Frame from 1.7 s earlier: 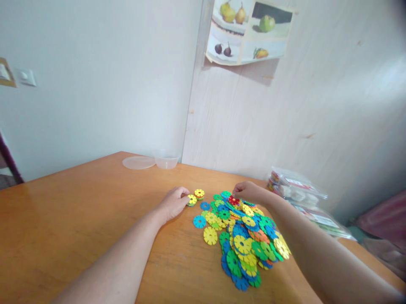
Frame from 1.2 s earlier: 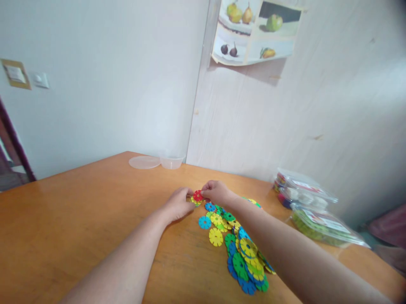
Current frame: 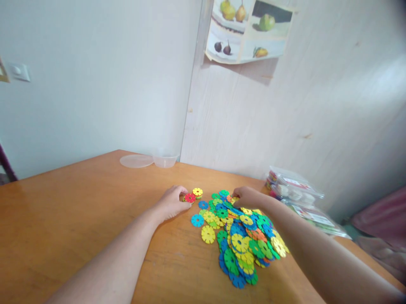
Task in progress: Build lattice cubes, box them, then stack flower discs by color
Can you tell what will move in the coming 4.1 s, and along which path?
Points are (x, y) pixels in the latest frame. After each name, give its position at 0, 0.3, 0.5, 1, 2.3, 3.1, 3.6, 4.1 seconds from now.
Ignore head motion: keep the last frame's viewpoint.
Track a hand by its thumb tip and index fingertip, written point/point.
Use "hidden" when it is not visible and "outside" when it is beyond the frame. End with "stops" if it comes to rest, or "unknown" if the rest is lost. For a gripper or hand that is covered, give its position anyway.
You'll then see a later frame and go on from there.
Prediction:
small yellow flower disc: (235, 200) (231, 197) (214, 190) (197, 191) (197, 192) hidden hidden hidden
green flower disc: (223, 193) (223, 193) hidden hidden (215, 193) (199, 193) stops
right hand: (236, 206)/(233, 201) (229, 195)/(229, 196) (216, 190)/(216, 189) (200, 189)/(201, 188) (214, 192)/(217, 190) (204, 186)/(206, 187) (208, 199)/(209, 188) (198, 197)/(198, 187)

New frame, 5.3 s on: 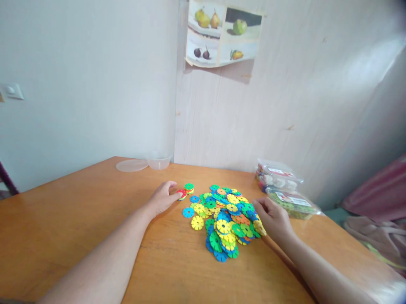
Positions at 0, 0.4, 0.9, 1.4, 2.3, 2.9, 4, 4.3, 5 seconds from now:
blue flower disc: (188, 213) (188, 213) (190, 212) (179, 214) (178, 214) hidden hidden hidden hidden
yellow flower disc: (197, 223) (197, 223) (197, 223) (197, 223) (180, 205) (180, 209) hidden hidden hidden
yellow flower disc: (199, 209) (199, 209) (199, 209) (199, 209) (199, 209) (199, 209) (175, 208) (178, 211) (178, 213)
left hand: (182, 193)/(177, 185) (190, 211)/(189, 208) (188, 215)/(187, 212) (182, 212)/(179, 213) (182, 209)/(181, 203) (190, 212)/(191, 204) (178, 214)/(181, 206) (178, 218)/(182, 210) (200, 228)/(195, 220)

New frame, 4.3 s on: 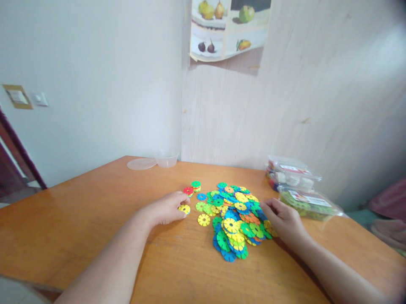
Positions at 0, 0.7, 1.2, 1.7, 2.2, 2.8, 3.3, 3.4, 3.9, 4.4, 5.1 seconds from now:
yellow flower disc: (204, 220) (204, 219) (188, 203) (185, 208) (185, 208) hidden hidden hidden hidden hidden hidden
yellow flower disc: (231, 225) (231, 225) (231, 225) (231, 225) (232, 224) (197, 201) (184, 208) (184, 208) (184, 208) hidden hidden
green flower disc: hidden hidden hidden hidden hidden (229, 225) (229, 225) (229, 225) (229, 224) (212, 211) (184, 207)
left hand: (185, 215)/(189, 208) (206, 226)/(201, 218) (189, 206)/(187, 200) (187, 210)/(186, 204) (232, 234)/(234, 221) (195, 205)/(197, 198) (180, 212)/(181, 207) (185, 210)/(186, 204) (231, 233)/(231, 220) (211, 217)/(211, 208) (185, 214)/(182, 207)

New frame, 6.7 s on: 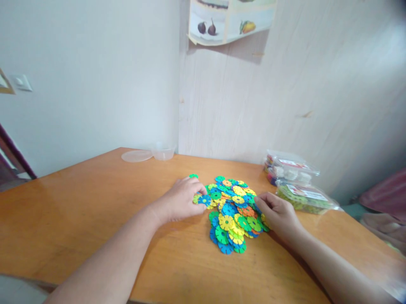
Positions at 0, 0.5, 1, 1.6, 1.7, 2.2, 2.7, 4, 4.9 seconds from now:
blue flower disc: (204, 200) (182, 200) stops
small green flower disc: hidden hidden (219, 178) (219, 178) (219, 178) (219, 178) (219, 178) (215, 177) (207, 178)
left hand: (204, 207)/(205, 198) (183, 204)/(183, 196) (175, 173)/(171, 182) (175, 175)/(173, 183) (174, 174)/(172, 183) (175, 172)/(172, 182) (179, 170)/(176, 179) (181, 172)/(178, 181) (182, 172)/(178, 182)
right hand: (257, 200)/(258, 208) (256, 200)/(258, 208) (259, 199)/(259, 206) (254, 201)/(251, 199) (252, 205)/(248, 199) (224, 230)/(222, 205) (235, 191)/(233, 186) (216, 182)/(219, 182) (208, 181)/(210, 178)

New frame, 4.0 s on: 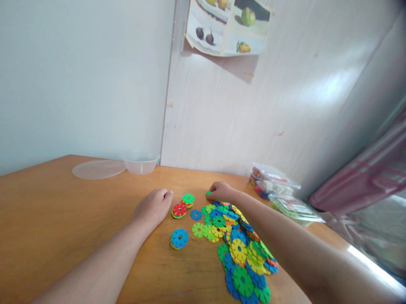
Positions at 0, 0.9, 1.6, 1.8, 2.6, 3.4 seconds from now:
small green flower disc: (209, 194) (201, 196) stops
orange flower disc: (224, 201) (224, 201) (224, 201) (224, 201) (224, 201) (216, 195)
right hand: (210, 200)/(213, 200) (203, 200)/(204, 196) (199, 219)/(202, 214) (198, 222)/(201, 215) (221, 197)/(219, 195) (217, 198)/(218, 192)

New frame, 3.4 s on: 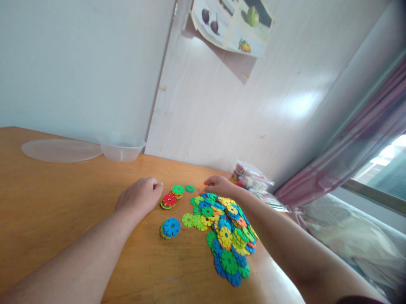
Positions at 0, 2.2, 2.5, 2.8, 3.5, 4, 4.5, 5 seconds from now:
orange flower disc: (203, 187) (188, 189) (188, 189) (188, 189) hidden hidden hidden hidden
small green flower disc: hidden (210, 191) (197, 186) (190, 184) stops
left hand: (161, 184)/(155, 194) (163, 175)/(155, 183) unknown
right hand: (204, 191)/(204, 186) (210, 197)/(209, 189) (195, 191)/(195, 183) (188, 190)/(190, 182) (187, 191)/(190, 187) (188, 191)/(190, 186) (188, 190)/(191, 187) (198, 191)/(197, 187)

